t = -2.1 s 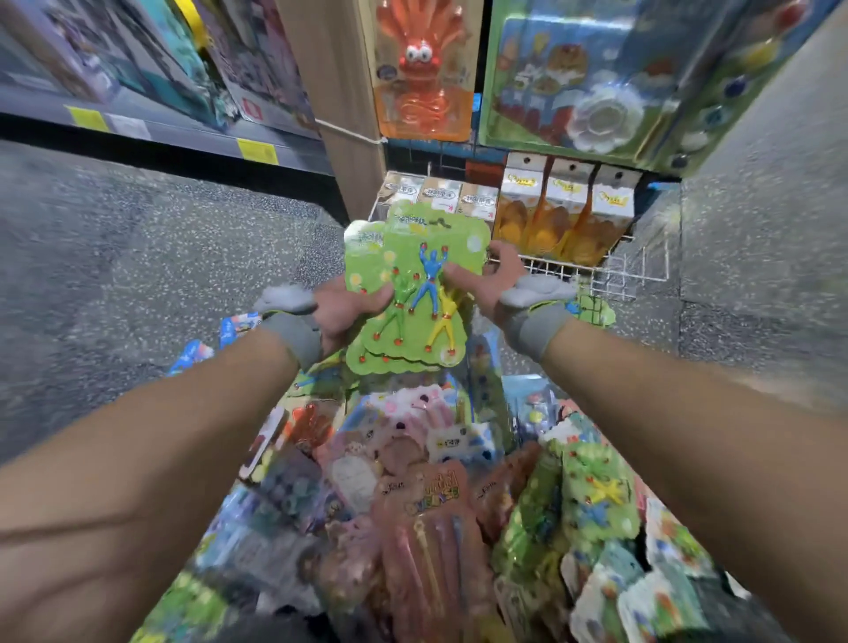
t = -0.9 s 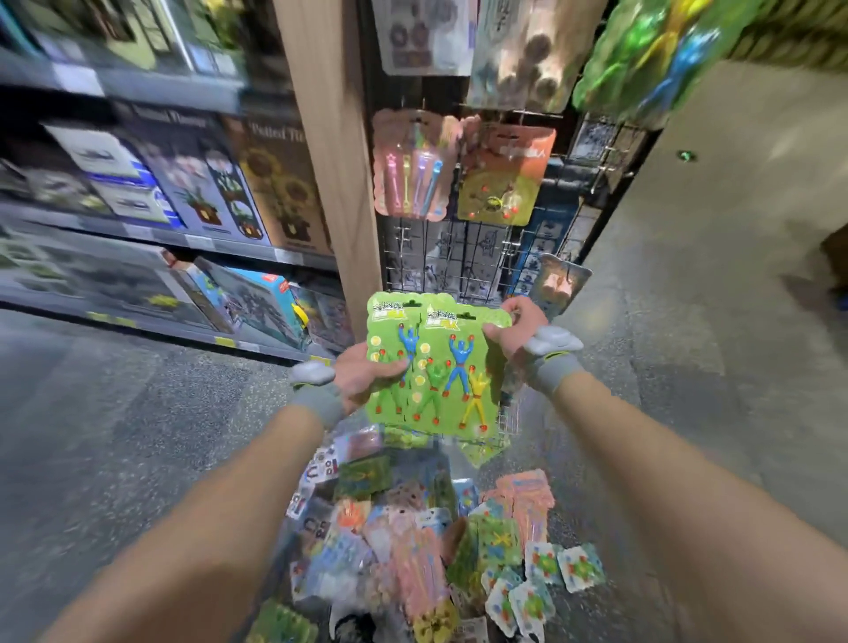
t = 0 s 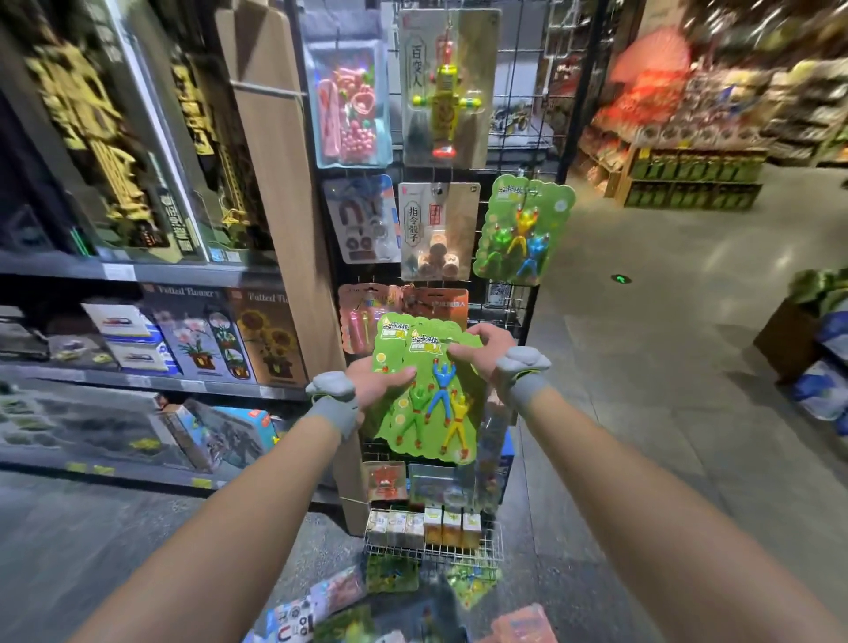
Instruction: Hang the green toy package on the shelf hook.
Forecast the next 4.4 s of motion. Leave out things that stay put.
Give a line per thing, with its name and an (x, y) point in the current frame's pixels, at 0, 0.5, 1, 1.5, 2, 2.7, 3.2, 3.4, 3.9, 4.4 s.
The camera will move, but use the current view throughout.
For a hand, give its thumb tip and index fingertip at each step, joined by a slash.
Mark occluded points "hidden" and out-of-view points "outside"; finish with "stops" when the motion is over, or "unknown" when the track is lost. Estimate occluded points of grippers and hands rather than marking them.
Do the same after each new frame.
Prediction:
green sticky-figure toy package: (439, 396) (485, 339) (537, 262) (540, 244) (525, 245) (507, 234) (504, 229) (508, 228) (512, 227) (522, 181)
green sticky-figure toy package: (396, 369) (416, 333) (432, 291) (411, 284) (400, 282) (392, 276) (382, 276) (386, 274) (402, 276) (434, 280)
left hand: (422, 370)/(405, 369) (434, 320)/(424, 329) (441, 275)/(434, 286) (418, 264)/(409, 280) (404, 258)/(398, 269) (395, 253)/(391, 265) (385, 254)/(381, 264) (389, 255)/(383, 267) (398, 254)/(392, 272) (425, 257)/(420, 272)
right hand: (445, 344)/(461, 337) (492, 289)/(507, 287) (534, 201)/(552, 205) (543, 187)/(552, 194) (542, 190)/(541, 197) (541, 200)/(550, 195) (537, 200)/(560, 190) (536, 195)/(574, 190) (557, 208)/(577, 204) (496, 202)/(498, 239)

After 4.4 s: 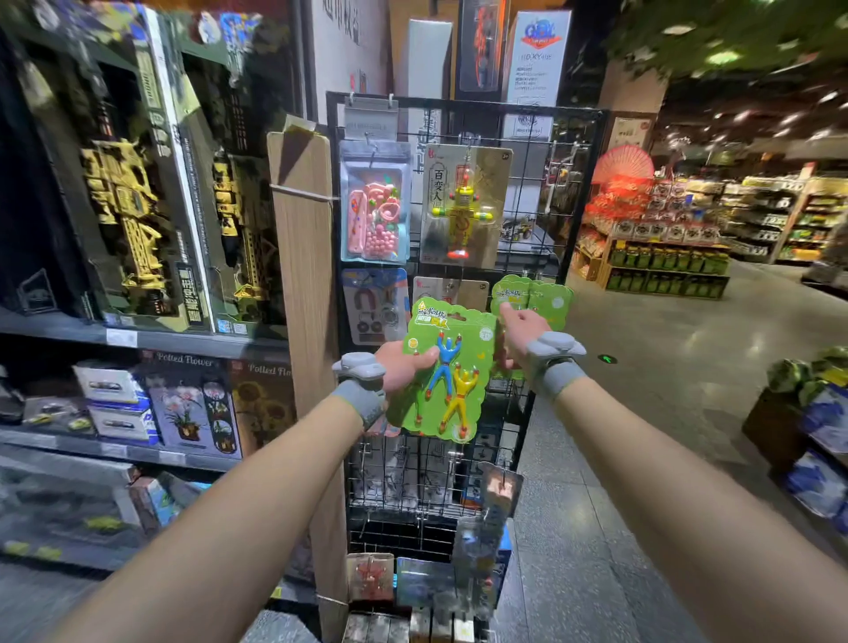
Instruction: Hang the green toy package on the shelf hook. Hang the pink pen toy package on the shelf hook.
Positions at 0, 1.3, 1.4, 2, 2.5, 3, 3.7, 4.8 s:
green sticky-figure toy package: (445, 370) (474, 359) (475, 361) (515, 339) (525, 341) (517, 330) (519, 331) hidden
left hand: (438, 349)/(431, 361) (448, 339)/(421, 364) (438, 339)/(416, 366) (420, 355)/(398, 372) (418, 363)/(399, 382) (400, 378)/(384, 401) (409, 411)/(392, 434) outside
right hand: (506, 302)/(507, 335) (504, 298)/(525, 300) (506, 298)/(525, 301) (540, 287)/(546, 289) (551, 295)/(551, 298) (546, 290)/(560, 298) (569, 307)/(574, 294) outside

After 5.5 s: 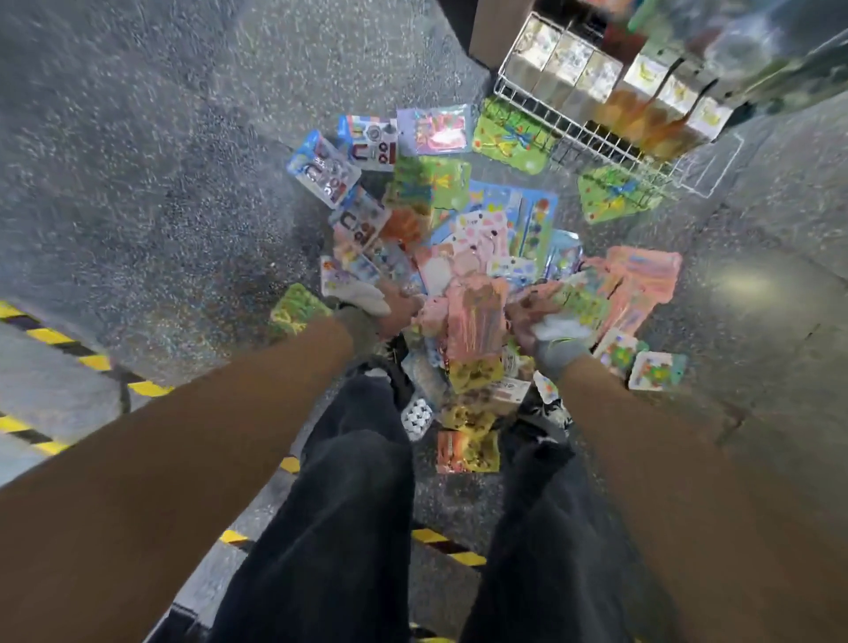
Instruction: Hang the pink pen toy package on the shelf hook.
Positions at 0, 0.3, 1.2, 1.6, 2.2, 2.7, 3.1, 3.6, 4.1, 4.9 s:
pink pen toy package: (474, 318) (474, 318) (474, 318) (468, 310) (467, 262) (648, 176) hidden hidden hidden hidden
pink package of pastel round pots: hidden hidden (435, 265) (431, 278) (421, 244) (511, 162) outside hidden hidden hidden
left hand: (418, 302)/(406, 316) (445, 310)/(437, 317) (455, 288)/(450, 290) (436, 286)/(438, 285) (429, 232)/(429, 237) (539, 99)/(484, 124) unknown

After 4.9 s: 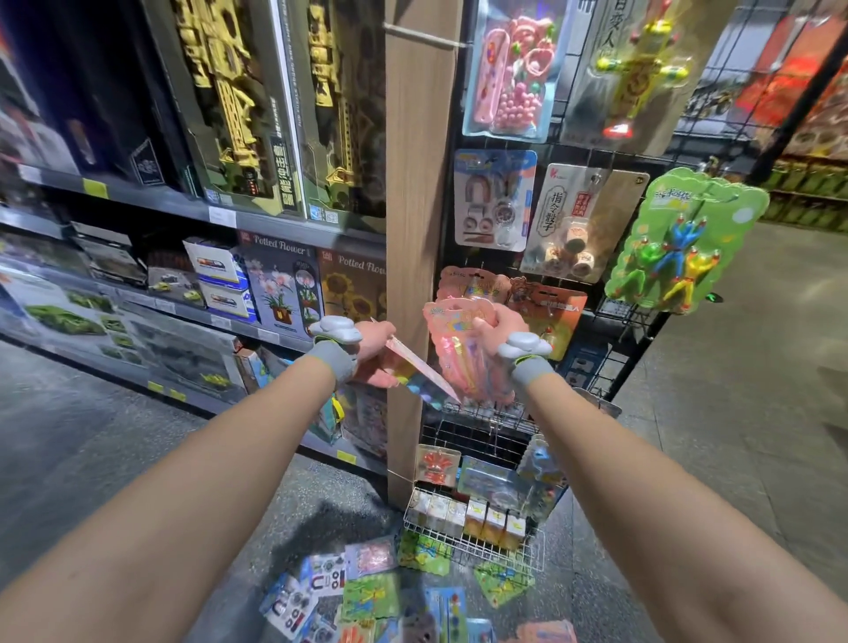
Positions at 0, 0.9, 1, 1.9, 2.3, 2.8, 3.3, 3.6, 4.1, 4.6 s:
pink pen toy package: (468, 350) (466, 326) (467, 319) (467, 307) stops
pink package of pastel round pots: (424, 375) (421, 371) (420, 370) (435, 376) (469, 379) (485, 387) (495, 427) (519, 453) (581, 473) (584, 464)
left hand: (394, 338)/(398, 355) (392, 331)/(398, 349) (390, 329)/(397, 347) (408, 334)/(412, 361) (447, 334)/(459, 365) (458, 343)/(452, 350) (480, 366)/(473, 377) (514, 398)/(501, 408) (582, 419)/(566, 438) (581, 410)/(567, 428)
right hand: (476, 319)/(476, 319) (494, 300)/(494, 314) (496, 304)/(499, 312) (459, 316)/(463, 337) (463, 368)/(459, 364) (515, 354)/(507, 375) (515, 374)/(519, 392) (545, 405)/(547, 426) (609, 431)/(608, 443) (606, 420)/(604, 430)

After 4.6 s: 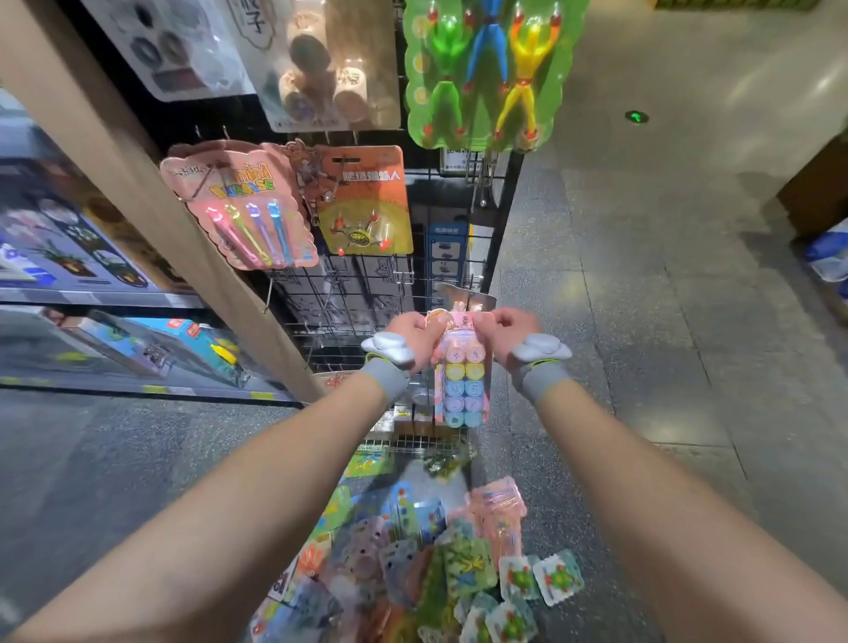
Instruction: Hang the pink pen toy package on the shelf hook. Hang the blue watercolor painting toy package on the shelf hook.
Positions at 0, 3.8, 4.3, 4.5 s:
blue watercolor painting package: (415, 510) (376, 507) (387, 496) (388, 495)
left hand: (444, 312)/(427, 341) (347, 489)/(342, 488) (356, 481)/(345, 478) (358, 475)/(346, 475)
right hand: (478, 316)/(476, 330) (381, 480)/(379, 470) (390, 470)/(387, 463) (390, 466)/(399, 468)

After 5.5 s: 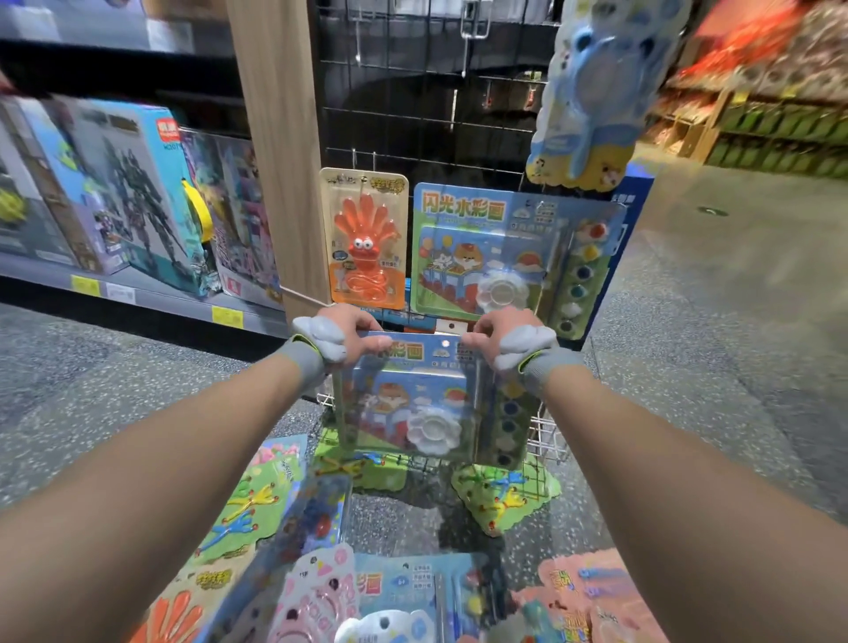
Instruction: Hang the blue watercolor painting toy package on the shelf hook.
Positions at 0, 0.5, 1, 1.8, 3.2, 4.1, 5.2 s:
blue watercolor painting package: (432, 399) (479, 346) (513, 300) (508, 285) (510, 262) stops
left hand: (393, 339)/(380, 344) (441, 265)/(421, 265) (490, 191)/(458, 211) (484, 191)/(453, 210) (440, 217)/(416, 237) unknown
right hand: (468, 339)/(479, 347) (518, 259)/(542, 284) (563, 191)/(584, 219) (563, 200)/(578, 214) (554, 245)/(565, 270) (419, 521)/(422, 524) (423, 542)/(425, 528)

